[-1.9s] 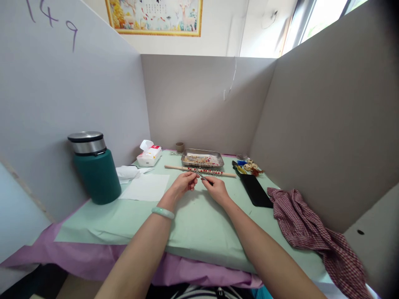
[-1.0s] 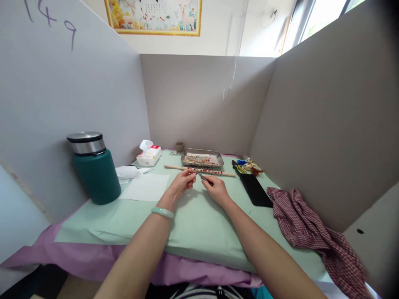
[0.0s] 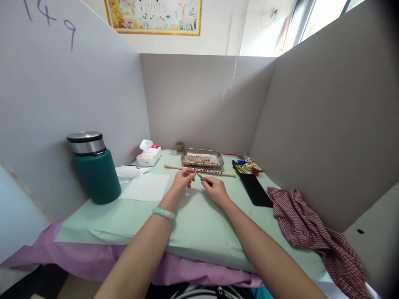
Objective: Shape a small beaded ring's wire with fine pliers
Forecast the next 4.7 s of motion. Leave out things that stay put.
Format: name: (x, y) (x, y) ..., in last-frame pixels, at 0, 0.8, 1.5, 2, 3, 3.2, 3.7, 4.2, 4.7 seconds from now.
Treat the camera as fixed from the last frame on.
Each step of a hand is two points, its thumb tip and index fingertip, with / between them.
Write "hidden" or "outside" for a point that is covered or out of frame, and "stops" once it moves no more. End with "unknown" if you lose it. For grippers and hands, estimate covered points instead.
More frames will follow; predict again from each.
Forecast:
left hand: (197, 174)/(195, 173) (197, 173)/(196, 172) (196, 174)/(196, 172) (196, 175)/(196, 172) (195, 175)/(196, 173) (195, 175)/(196, 173) (187, 175)/(190, 173) (190, 172)/(192, 172) (192, 175)/(194, 174)

